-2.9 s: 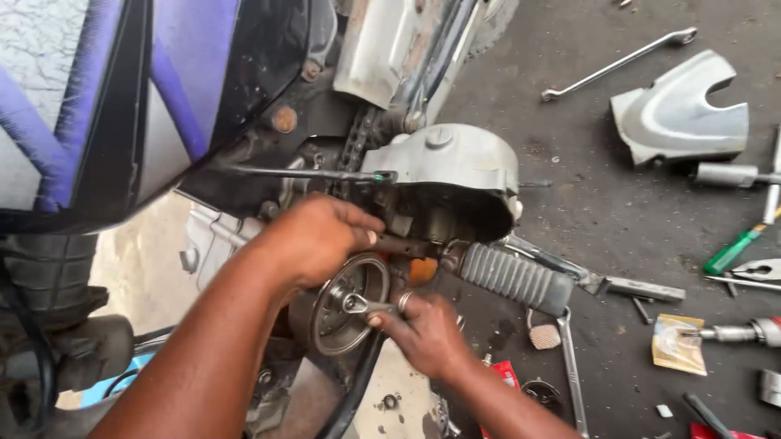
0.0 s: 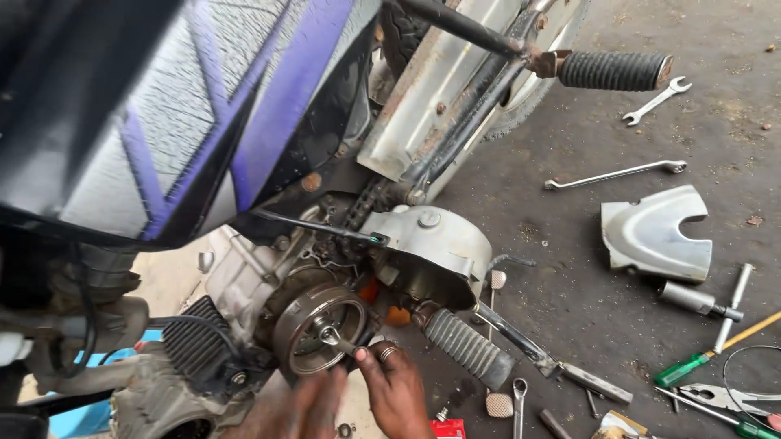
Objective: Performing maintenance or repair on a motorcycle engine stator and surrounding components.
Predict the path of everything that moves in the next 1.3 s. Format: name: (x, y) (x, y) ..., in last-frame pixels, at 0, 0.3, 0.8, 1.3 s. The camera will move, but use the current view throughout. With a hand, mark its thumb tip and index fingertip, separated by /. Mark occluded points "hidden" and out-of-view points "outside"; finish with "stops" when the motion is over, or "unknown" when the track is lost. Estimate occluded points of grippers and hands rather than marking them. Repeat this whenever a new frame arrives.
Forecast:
steel ring spanner: (345, 346) (355, 352) (366, 347) (376, 343)
round metal flywheel rotor: (320, 329) (316, 322) (327, 315) (327, 354)
right hand: (366, 350)/(373, 350) (361, 359)/(370, 362) (358, 352)/(363, 345) (384, 363)/(390, 379)

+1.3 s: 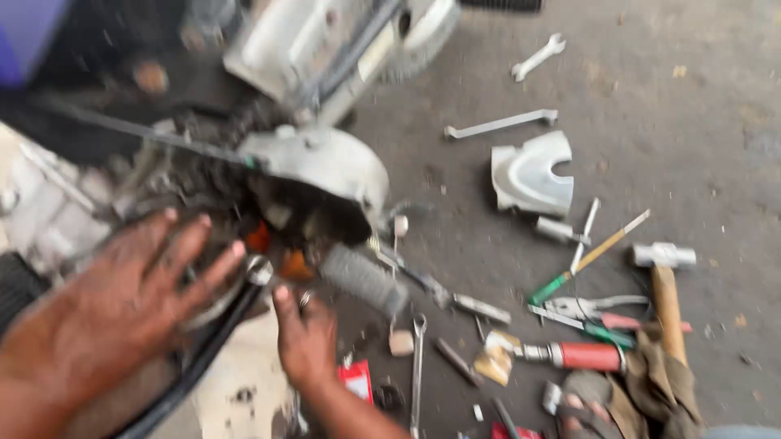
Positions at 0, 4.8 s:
round metal flywheel rotor: (201, 299) (239, 238)
left hand: (181, 306)/(243, 249) (202, 196)/(196, 159)

